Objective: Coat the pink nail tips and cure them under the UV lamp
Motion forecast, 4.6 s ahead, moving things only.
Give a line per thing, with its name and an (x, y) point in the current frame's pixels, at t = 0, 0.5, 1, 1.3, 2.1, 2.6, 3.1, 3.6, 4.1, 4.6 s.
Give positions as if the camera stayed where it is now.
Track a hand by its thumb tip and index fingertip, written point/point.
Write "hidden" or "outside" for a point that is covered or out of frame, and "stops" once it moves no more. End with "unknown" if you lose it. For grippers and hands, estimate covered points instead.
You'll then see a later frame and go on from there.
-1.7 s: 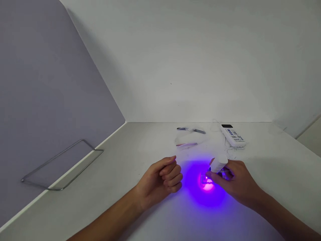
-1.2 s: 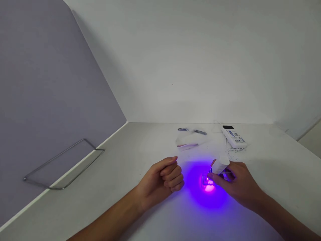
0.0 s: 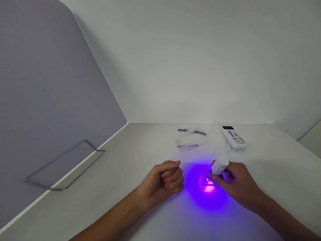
left hand: (181, 162)/(161, 176) (183, 166)/(162, 178) (188, 169)/(166, 179) (187, 167)/(168, 177) (187, 167)/(168, 176) (184, 165)/(167, 175) (181, 163)/(166, 176) (181, 160)/(178, 178) (182, 161)/(197, 169) (183, 159)/(197, 166)

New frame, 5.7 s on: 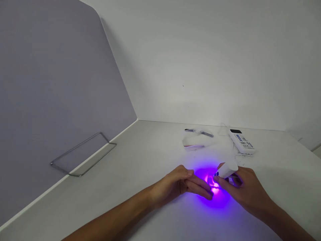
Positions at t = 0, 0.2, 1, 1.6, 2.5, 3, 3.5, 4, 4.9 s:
white handheld UV lamp: (227, 169) (227, 169) (227, 169) (228, 170) (229, 170) (236, 165) (232, 168) stops
left hand: (195, 170)/(214, 192) (197, 181)/(215, 197) (194, 197)/(217, 203) (191, 196)/(215, 193) (191, 175)/(207, 176) (188, 165)/(202, 168) (186, 161)/(198, 165) (186, 159)/(185, 173) (186, 161)/(192, 162)
right hand: (214, 176)/(220, 185) (215, 176)/(218, 184) (215, 176)/(219, 185) (216, 177)/(219, 184) (218, 176)/(221, 182) (224, 169)/(227, 175) (222, 172)/(234, 183) (221, 172)/(230, 182) (220, 172)/(228, 181)

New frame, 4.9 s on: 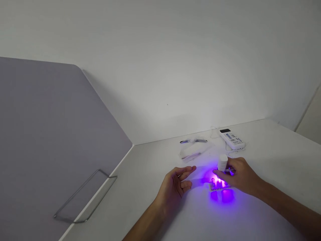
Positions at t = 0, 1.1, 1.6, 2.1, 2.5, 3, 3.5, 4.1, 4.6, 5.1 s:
left hand: (185, 170)/(190, 169) (185, 174)/(191, 169) (186, 173)/(192, 167) (187, 175)/(192, 169) (190, 171)/(193, 168) (195, 178)/(195, 170) (186, 173)/(193, 168) (181, 167)/(192, 166) (181, 167)/(193, 168) (182, 167)/(183, 178)

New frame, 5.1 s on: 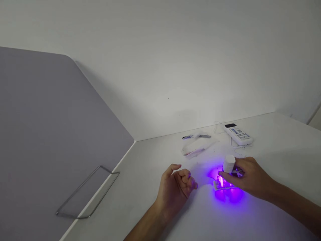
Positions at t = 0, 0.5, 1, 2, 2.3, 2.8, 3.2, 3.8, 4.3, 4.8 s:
left hand: (184, 166)/(186, 178) (183, 167)/(174, 188) (183, 167)/(173, 186) (184, 167)/(177, 189) (182, 165)/(182, 186) (182, 165)/(186, 181) (181, 164)/(183, 183) (181, 164)/(186, 180) (180, 165)/(179, 185) (182, 165)/(182, 183)

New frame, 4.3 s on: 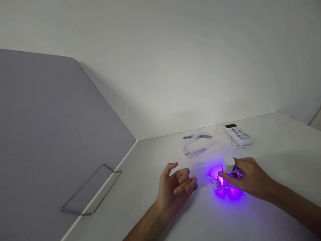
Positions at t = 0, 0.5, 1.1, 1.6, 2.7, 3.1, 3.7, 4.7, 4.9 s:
left hand: (180, 164)/(179, 184) (182, 165)/(182, 182) (182, 164)/(184, 181) (182, 165)/(181, 185) (182, 165)/(177, 187) (182, 164)/(183, 183) (182, 164)/(187, 179) (182, 164)/(188, 177) (182, 164)/(188, 176)

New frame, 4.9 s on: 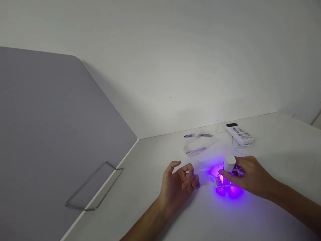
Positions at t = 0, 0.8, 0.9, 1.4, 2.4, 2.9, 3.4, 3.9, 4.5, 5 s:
left hand: (183, 162)/(189, 174) (184, 162)/(188, 176) (183, 162)/(188, 176) (184, 162)/(185, 179) (185, 162)/(185, 179) (184, 163)/(181, 181) (184, 162)/(180, 181) (184, 162)/(184, 177) (177, 159)/(184, 156) (178, 158)/(184, 152)

